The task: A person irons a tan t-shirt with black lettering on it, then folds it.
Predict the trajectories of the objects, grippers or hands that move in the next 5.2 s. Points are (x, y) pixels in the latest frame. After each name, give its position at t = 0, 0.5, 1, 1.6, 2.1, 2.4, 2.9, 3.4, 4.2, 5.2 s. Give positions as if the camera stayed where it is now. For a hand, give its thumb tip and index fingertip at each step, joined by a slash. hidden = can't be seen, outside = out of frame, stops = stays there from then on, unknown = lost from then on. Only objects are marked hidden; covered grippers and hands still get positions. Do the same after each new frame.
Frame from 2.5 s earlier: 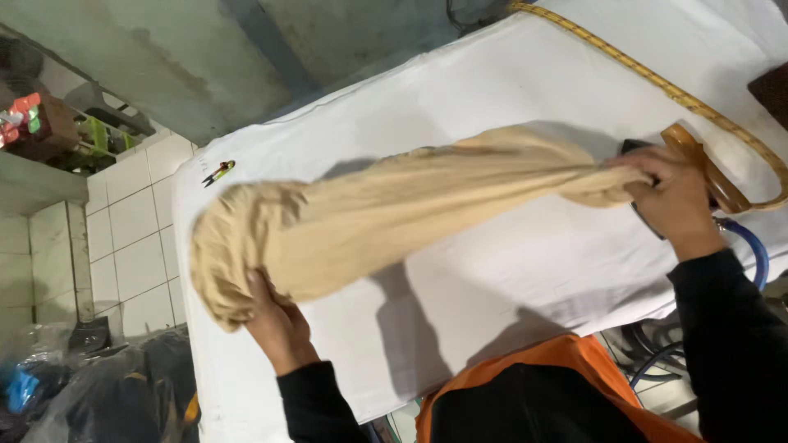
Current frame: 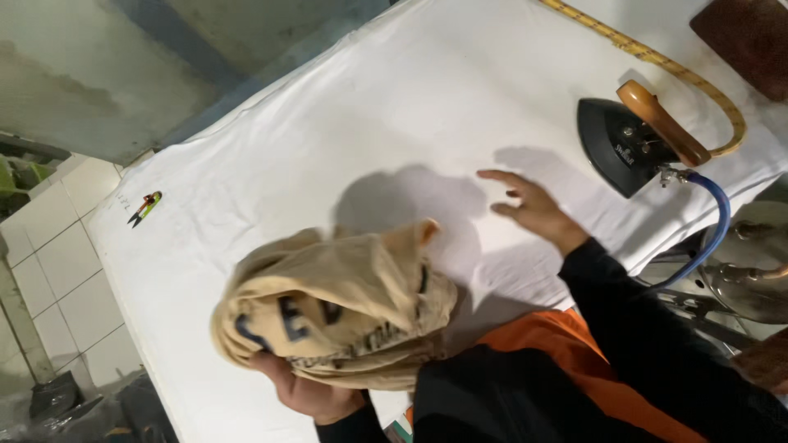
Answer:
tan t-shirt with black lettering: (339, 308) (330, 311) (323, 317) (335, 306) (330, 302) (333, 299) (372, 287) (380, 278) (397, 294) (499, 403)
left hand: (260, 357)/(282, 293) (297, 381)/(252, 408) (431, 273)/(419, 258) (399, 264)/(405, 264) (392, 246)/(403, 262) (390, 243)/(414, 266) (439, 253)/(441, 238) (452, 214)/(432, 222) (423, 305)/(410, 307) (329, 383)/(337, 354)
right hand: (498, 210)/(483, 178) (390, 259)/(387, 247) (431, 234)/(432, 219) (496, 241)/(478, 191) (468, 243)/(464, 235) (480, 239)/(472, 230) (557, 228)/(546, 223) (624, 279)/(612, 259) (569, 285)/(571, 268) outside

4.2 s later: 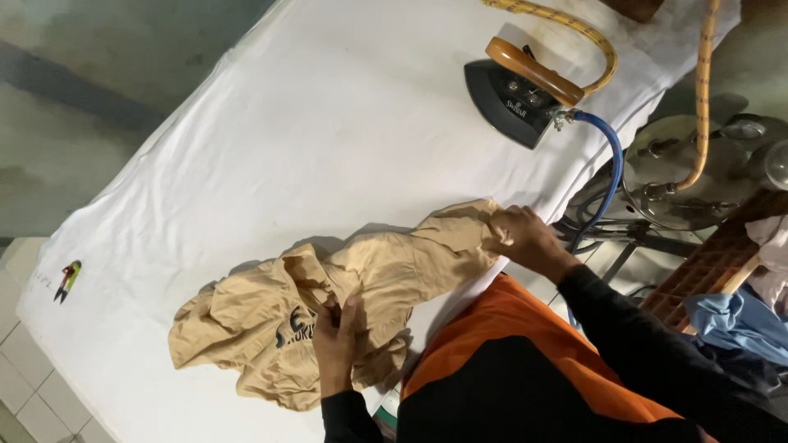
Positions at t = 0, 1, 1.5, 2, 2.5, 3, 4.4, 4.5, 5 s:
tan t-shirt with black lettering: (326, 302) (366, 396) (356, 247) (359, 234) (337, 232) (339, 223) (343, 205) (342, 208) (357, 246)
black steam iron with wooden handle: (517, 96) (517, 96) (517, 96) (517, 96) (517, 96) (517, 96) (512, 93) (514, 95) (487, 158)
left hand: (353, 306)/(346, 310) (207, 421)/(235, 385) (266, 216)/(267, 224) (316, 185)/(304, 175) (404, 152)/(394, 128) (423, 174)/(391, 141) (477, 146)/(447, 111) (479, 148)/(449, 110) (304, 191)/(284, 177)
right hand: (491, 249)/(490, 231) (597, 154)/(591, 124) (439, 116)/(441, 101) (410, 102)/(419, 91) (458, 166)/(465, 167) (435, 169)/(424, 149) (526, 94)/(535, 57) (522, 98)/(525, 64) (492, 163)/(481, 130)

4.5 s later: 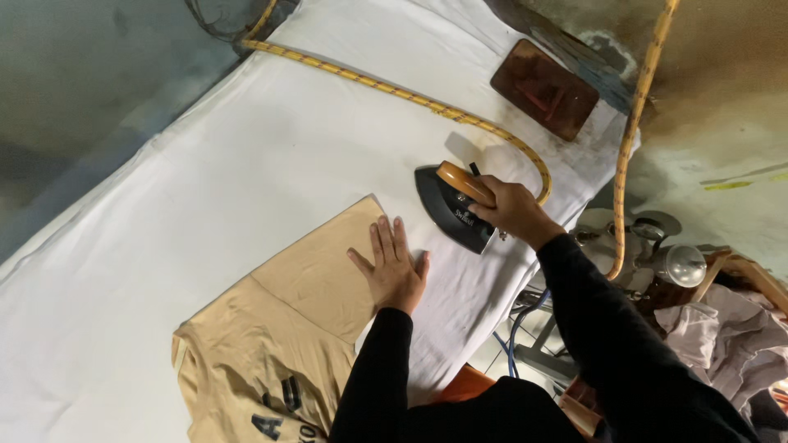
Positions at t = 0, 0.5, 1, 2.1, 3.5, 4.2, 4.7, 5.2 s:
tan t-shirt with black lettering: (283, 332) (299, 365) (294, 372) (277, 378) (285, 395) (341, 342) (323, 380) outside
black steam iron with wooden handle: (461, 202) (430, 270) (282, 261) (447, 251) (499, 175) stops
left hand: (429, 261)/(400, 227) (238, 305)/(214, 290) (220, 311)/(214, 312) (337, 321)/(324, 300) outside (233, 347)/(196, 341) outside outside
right hand: (471, 221)/(472, 187) (444, 289)/(433, 251) (291, 266)/(296, 254) (464, 266)/(467, 253) (401, 249)/(393, 236) (488, 280)/(481, 267) (450, 257)/(452, 254) (460, 228)/(474, 219)

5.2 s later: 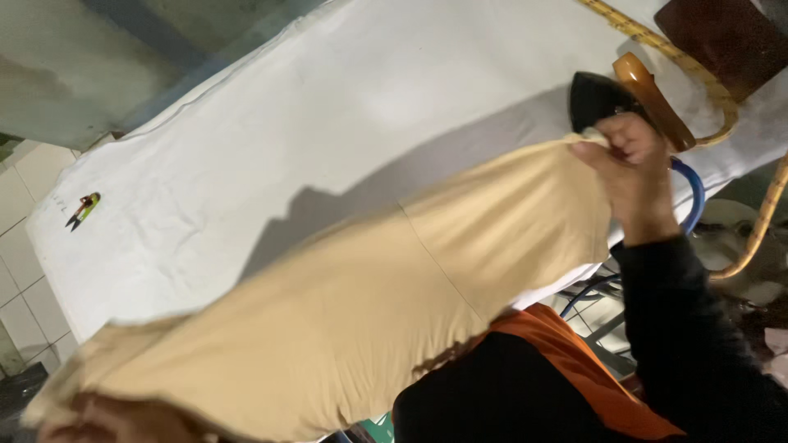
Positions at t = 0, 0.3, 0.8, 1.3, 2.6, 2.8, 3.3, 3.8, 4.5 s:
tan t-shirt with black lettering: (351, 308) (342, 267) (334, 253) (331, 249) (336, 242) (336, 234) (319, 237) (331, 251) (57, 187)
left hand: (106, 373)/(81, 394) (196, 280)/(161, 289) (267, 204)/(247, 193) (414, 259)/(409, 254) (348, 171)/(331, 173) (345, 165)/(330, 162) (399, 183)/(352, 151) (337, 186)/(320, 179) outside
right hand: (578, 152)/(599, 144) (479, 136)/(489, 121) (478, 121)/(486, 113) (487, 187)/(493, 182) (420, 146)/(422, 134) (423, 148)/(433, 112) (427, 161)/(437, 122) (449, 121)/(443, 91) outside

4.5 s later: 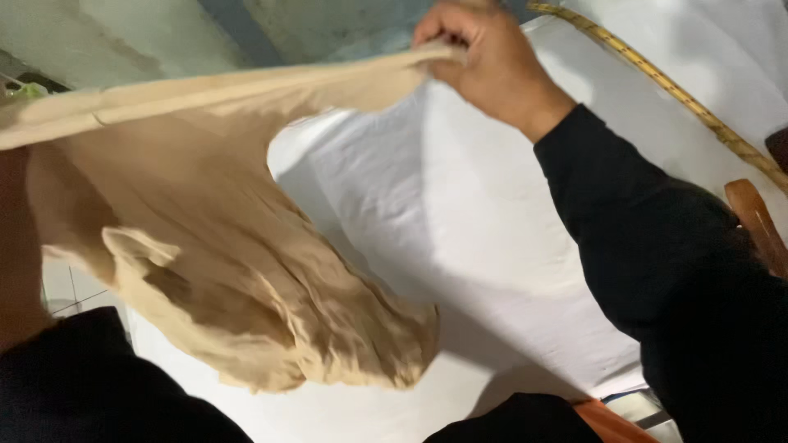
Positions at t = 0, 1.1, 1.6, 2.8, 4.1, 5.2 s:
tan t-shirt with black lettering: (209, 209) (397, 302) (389, 294) (431, 290) (382, 306) (405, 301)
black steam iron with wooden handle: (757, 224) (757, 224) (757, 224) (757, 224) (580, 321) (557, 332)
left hand: (118, 220)/(107, 187) (521, 312)/(511, 278) (466, 270)/(454, 261) (578, 325)/(569, 280) (450, 259)/(437, 252) (438, 394)/(434, 409)
right hand: (434, 75)/(426, 65) (606, 292)/(606, 278) (545, 237)/(554, 234) (587, 311)/(604, 275) (600, 343)/(612, 291) (591, 363)/(578, 352)

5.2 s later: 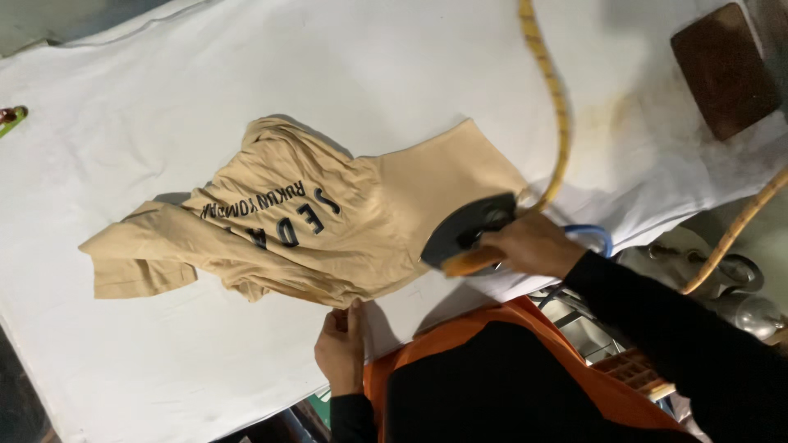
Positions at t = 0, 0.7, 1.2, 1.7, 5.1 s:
tan t-shirt with black lettering: (314, 221) (319, 224) (319, 219) (305, 227) (344, 143)
black steam iron with wooden handle: (470, 237) (623, 151) stops
left hand: (354, 310)/(353, 327) (406, 295)/(409, 287) (403, 271)/(411, 278) (426, 298)/(419, 314) unknown
right hand: (500, 262)/(489, 254) (677, 136)/(664, 111) (646, 145)/(649, 85) (379, 175)/(337, 191) (380, 239)/(375, 230)

